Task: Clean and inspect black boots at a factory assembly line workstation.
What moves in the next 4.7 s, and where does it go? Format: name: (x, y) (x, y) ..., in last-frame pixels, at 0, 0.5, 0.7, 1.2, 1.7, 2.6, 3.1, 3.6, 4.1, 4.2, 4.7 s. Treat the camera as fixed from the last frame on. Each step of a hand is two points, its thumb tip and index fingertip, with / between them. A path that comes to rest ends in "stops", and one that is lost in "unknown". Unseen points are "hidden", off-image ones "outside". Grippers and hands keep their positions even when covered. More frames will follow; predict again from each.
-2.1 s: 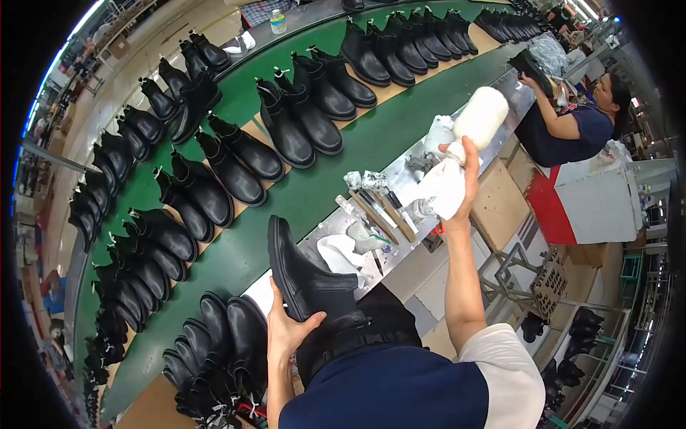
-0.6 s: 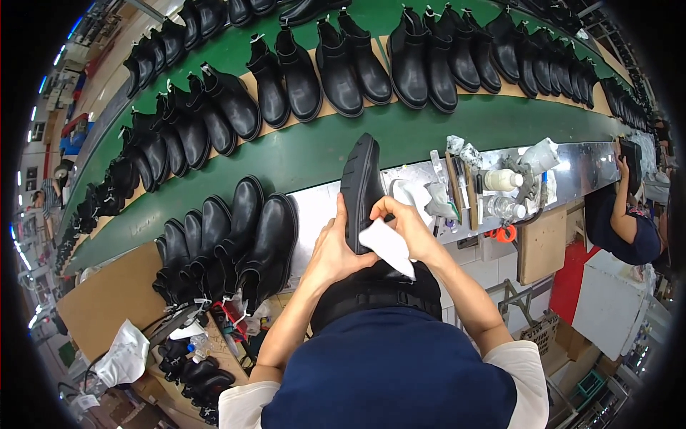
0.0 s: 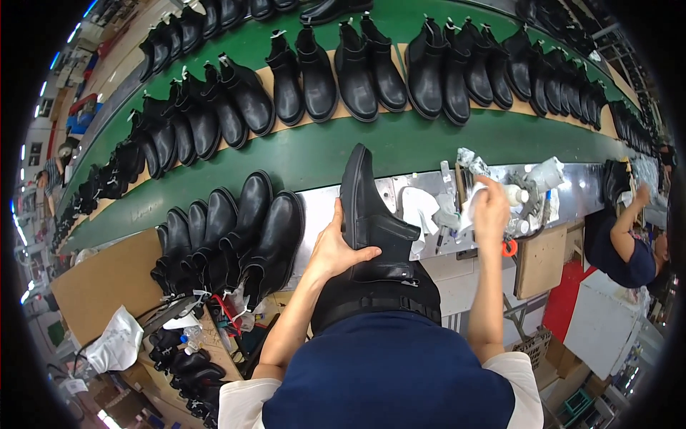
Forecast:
black ankle boot: (370, 214) (338, 210) (295, 196) (152, 172) (234, 118) (264, 203) (224, 357) (171, 400) (104, 336) (105, 321) (93, 217)
black ankle boot: (334, 9) (334, 9) (334, 9) (333, 11) outside (309, 174) (212, 356) (174, 383) (109, 307) (112, 294) (104, 195)
left hand: (377, 254)/(334, 202) (322, 228)/(326, 214) (263, 226)/(290, 205) (177, 211)/(191, 196) (206, 134)/(234, 113) (223, 309)/(234, 279) (228, 404)/(221, 385) (197, 426)/(184, 407) (234, 362)/(232, 372) (239, 364)/(235, 372) (209, 344)/(211, 348)
right hand: (483, 197)/(482, 179) (412, 226)/(412, 210) (408, 106)/(408, 86) outside outside (241, 228)/(198, 222) (204, 421)/(193, 415) (156, 414)/(152, 403) (97, 333)/(87, 318) (94, 313)/(88, 302) (81, 234)/(76, 228)

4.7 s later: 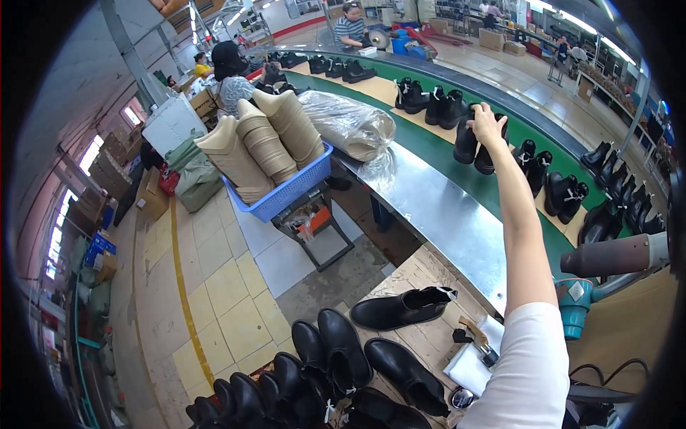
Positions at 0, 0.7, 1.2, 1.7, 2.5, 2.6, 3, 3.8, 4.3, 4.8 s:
black ankle boot: (467, 137) (592, 228) hidden hidden hidden hidden hidden hidden hidden hidden
black ankle boot: (489, 150) (609, 237) hidden hidden hidden hidden hidden hidden hidden hidden
black ankle boot: (605, 236) (605, 236) (605, 236) (605, 236) (586, 236) (583, 232) (603, 228) hidden hidden (617, 403)
black ankle boot: (615, 247) (615, 247) (615, 247) (615, 247) (600, 239) (596, 239) (619, 234) hidden hidden hidden
left hand: (372, 397)/(350, 394) outside outside unknown

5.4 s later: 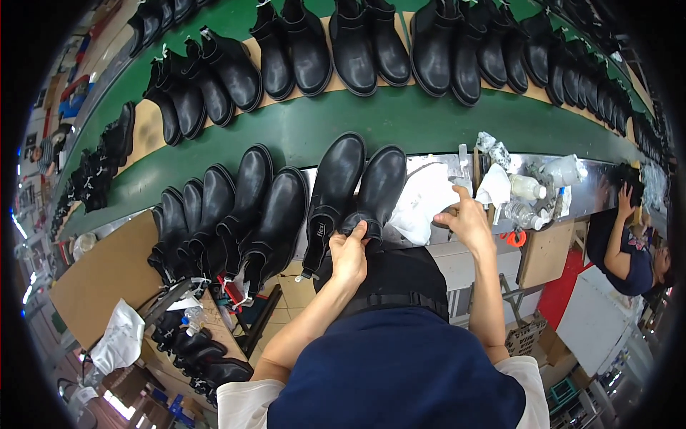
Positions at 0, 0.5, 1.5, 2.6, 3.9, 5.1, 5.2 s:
black ankle boot: (333, 198) (333, 198) (333, 198) (333, 198) (328, 146) (328, 180) (334, 181)
black ankle boot: (377, 195) (378, 188) (380, 188) (375, 207) (367, 173) (401, 171) (402, 172)
small brown sponge pad: hidden (367, 200) (379, 195) (428, 196) hidden hidden hidden
left hand: (361, 222)/(361, 220) (369, 224)/(369, 220) (369, 223)/(365, 213) (296, 205)/(309, 199) (314, 164)/(355, 173) (321, 215)/(313, 189) (322, 207)/(313, 175)
right hand: (441, 219)/(456, 189) (370, 199)/(370, 179) (380, 196)/(388, 180) (401, 213)/(399, 218) (428, 164)/(406, 155) (429, 159)/(425, 156) (429, 158)/(429, 155)

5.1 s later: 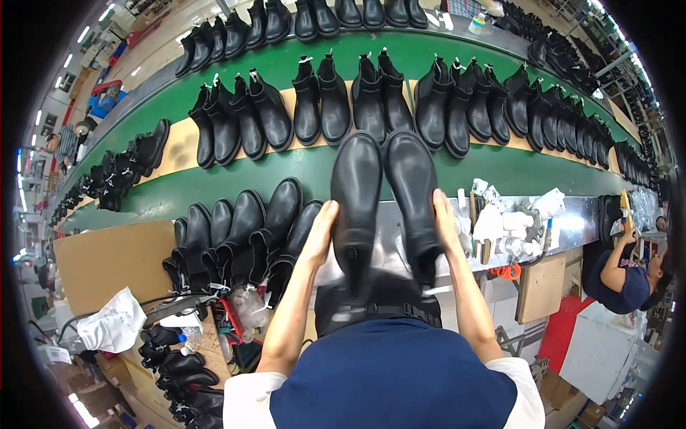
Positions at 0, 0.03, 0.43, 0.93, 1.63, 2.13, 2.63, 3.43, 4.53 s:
black ankle boot: (356, 206) (361, 207) (363, 176) (361, 162) (355, 218) (371, 212) stops
black ankle boot: (414, 204) (414, 204) (406, 175) (400, 160) (408, 222) (403, 247) (396, 242) (392, 221) (415, 223)
purple-handled touch-up tool: hidden hidden hidden hidden hidden hidden hidden (454, 242) (473, 236)
left hand: (347, 235)/(342, 212) (350, 227)/(343, 202) (340, 182)/(354, 188) (337, 174)/(349, 188) (335, 229)/(334, 220) (391, 230)/(389, 221) (384, 210)/(386, 203) (386, 182)/(385, 171) (422, 179)/(419, 177)
right hand: (436, 191)/(432, 194) (436, 191)/(435, 193) (430, 179)/(413, 182) (427, 175)/(411, 181) (428, 208)/(402, 206) (439, 257)/(432, 259) (477, 233)/(477, 224) (446, 261)/(448, 261) (435, 247)/(438, 239)

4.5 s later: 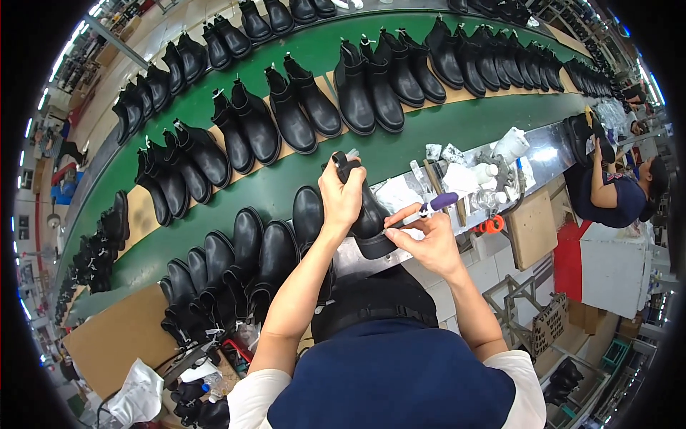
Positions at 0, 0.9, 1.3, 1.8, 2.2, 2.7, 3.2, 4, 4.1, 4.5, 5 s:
black ankle boot: (309, 220) (309, 220) (309, 220) (317, 244) (308, 240) (313, 240) (311, 249) (323, 220) stops
black ankle boot: (366, 214) (378, 215) (360, 218) (362, 232) (374, 222) (397, 217) (410, 227) (363, 226) stops
purple-handled touch-up tool: (431, 207) (444, 190) (445, 187) (417, 184) stops
black ankle boot: hidden hidden hidden hidden hidden hidden (172, 14) (172, 14) (172, 14) (172, 14) (206, 32)
left hand: (358, 168)/(356, 166) (360, 167)/(357, 163) (386, 273)/(387, 266) (330, 218)/(292, 188) (313, 209)/(282, 181) (277, 199)/(313, 171) (304, 202)/(289, 178) (337, 265)/(335, 267) (349, 271)/(346, 272) (251, 141)/(231, 133) (228, 70)/(194, 71)
right hand: (392, 232)/(392, 223) (414, 210)/(416, 206) (446, 204)/(454, 195) (332, 218)/(351, 175) (365, 193)/(365, 167) (376, 169)/(353, 166) (383, 179)/(378, 165) (381, 214)/(387, 210) (372, 217)/(384, 200) (370, 219)/(381, 205) (413, 258)/(411, 257)

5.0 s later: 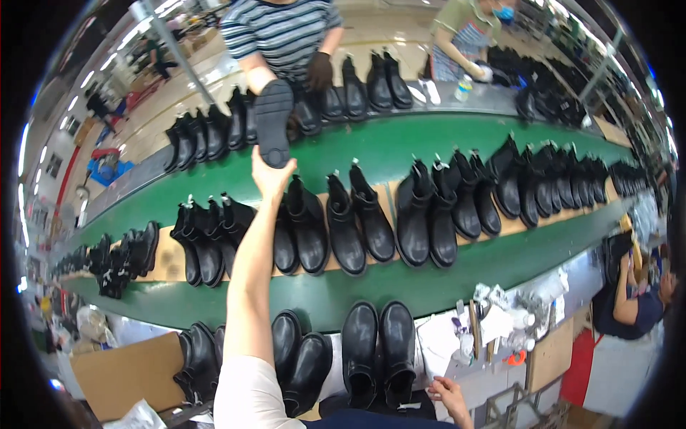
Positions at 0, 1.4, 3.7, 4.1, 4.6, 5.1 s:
black ankle boot: (274, 123) (599, 316) (600, 340) (600, 337) (600, 337) (600, 327)
spray gun with white cup: (549, 290) (566, 295) (529, 287) (535, 283) (530, 277) (535, 286)
left hand: (290, 162)/(254, 149) (475, 332)/(460, 298) (476, 343)/(465, 305) (475, 341)/(464, 303) (477, 339)/(465, 302) (471, 335)/(458, 297)
right hand: (433, 383)/(432, 380) (543, 347)/(539, 342) (520, 348)/(521, 334) (524, 346)/(524, 331) (521, 340)/(523, 323) (523, 346)/(525, 331)

